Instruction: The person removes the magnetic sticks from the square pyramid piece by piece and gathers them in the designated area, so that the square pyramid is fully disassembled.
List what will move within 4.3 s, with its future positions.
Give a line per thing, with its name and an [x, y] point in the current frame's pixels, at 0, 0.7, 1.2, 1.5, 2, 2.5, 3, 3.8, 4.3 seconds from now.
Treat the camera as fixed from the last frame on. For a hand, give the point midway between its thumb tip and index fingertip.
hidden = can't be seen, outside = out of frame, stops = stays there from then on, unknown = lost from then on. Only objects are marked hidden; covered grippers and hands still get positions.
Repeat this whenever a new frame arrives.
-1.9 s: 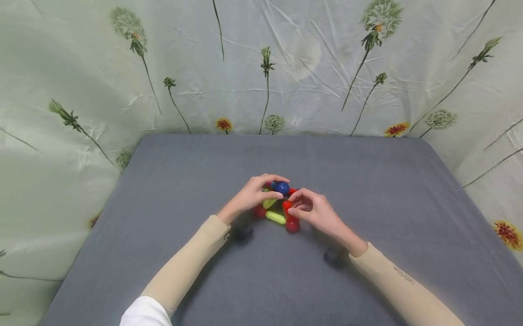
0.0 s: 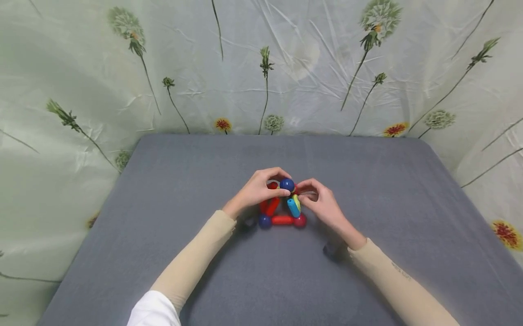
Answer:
blue magnetic ball: [287, 186] [270, 164] stops
red magnetic stick: [272, 187] [271, 190] [271, 190] [271, 190] [271, 190] [271, 180] [232, 162] [227, 161] [227, 161]
yellow magnetic stick: [295, 197] [291, 194] [291, 194] [291, 194] [291, 194] [291, 194] [291, 194] [291, 194] [281, 188]
left hand: [289, 188] [270, 165] [268, 159] [270, 158] [265, 179] [269, 183] [230, 163] [272, 178] [273, 185]

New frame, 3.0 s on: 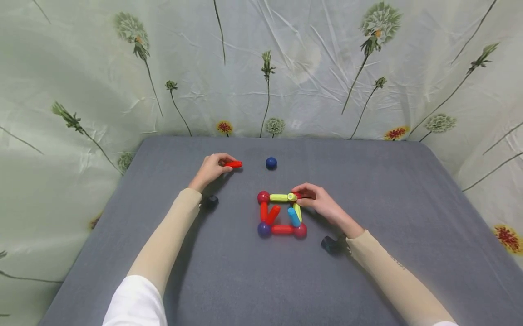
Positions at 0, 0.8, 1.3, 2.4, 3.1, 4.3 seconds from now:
yellow magnetic stick: [292, 197] [292, 197] [282, 190] hidden [229, 166] [229, 166]
red magnetic stick: [273, 215] [273, 215] [273, 215] [273, 215] [273, 213] [228, 172]
left hand: [231, 165] [273, 181] [274, 187] unknown

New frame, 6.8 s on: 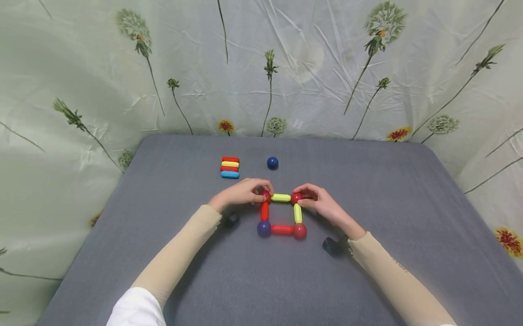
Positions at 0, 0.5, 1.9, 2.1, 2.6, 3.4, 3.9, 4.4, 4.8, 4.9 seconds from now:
red magnetic ball: [266, 197] [262, 172] stops
yellow magnetic stick: [281, 197] [281, 197] [281, 196] [277, 192] [234, 183] [230, 179] stops
red magnetic stick: [265, 211] [265, 211] [265, 211] [265, 211] [265, 211] [264, 212] [250, 195] [230, 186] stops
left hand: [267, 198] [263, 172] [275, 198] [272, 195] [229, 184] [259, 203] [244, 194] [225, 184] [264, 234] [266, 235]

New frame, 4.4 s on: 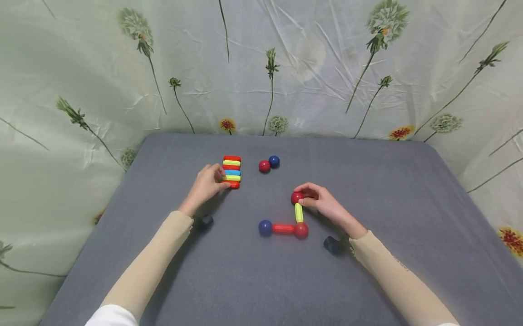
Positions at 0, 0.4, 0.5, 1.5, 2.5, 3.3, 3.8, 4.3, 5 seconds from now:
blue magnetic ball: [266, 228] [266, 228] [265, 228] [266, 176] stops
red magnetic ball: [302, 231] [302, 231] [302, 231] [302, 231] [298, 231] [272, 215] [272, 209] [274, 207] [280, 176]
red magnetic ball: [297, 197] [297, 197] [297, 197] [297, 197] [297, 197] [303, 206] [305, 212] stops
red magnetic stick: [284, 229] [284, 229] [284, 229] [284, 229] [259, 203] [229, 190] stops
yellow magnetic stick: [299, 213] [299, 213] [299, 213] [299, 213] [297, 213] [288, 210] stops
left hand: [226, 183] [265, 233] [267, 234] [262, 174] [257, 206] [258, 203] [274, 213] [276, 209] [279, 177]
right hand: [294, 197] [294, 197] [295, 197] [295, 197] [295, 198] [301, 205] [298, 211] stops

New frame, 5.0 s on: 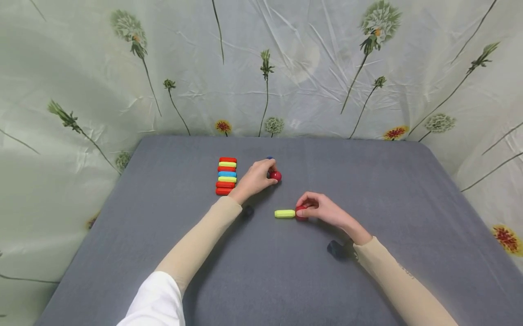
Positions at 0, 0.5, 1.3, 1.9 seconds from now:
red magnetic ball: [275, 177] [276, 178] [283, 187] [283, 187]
red magnetic ball: [302, 213] [301, 213] [301, 213] [293, 197]
yellow magnetic stick: [284, 214] [285, 213] [278, 209] [228, 200]
left hand: [275, 178] [276, 181] [273, 210] [223, 201]
right hand: [295, 212] [295, 211] [294, 209] [290, 191]

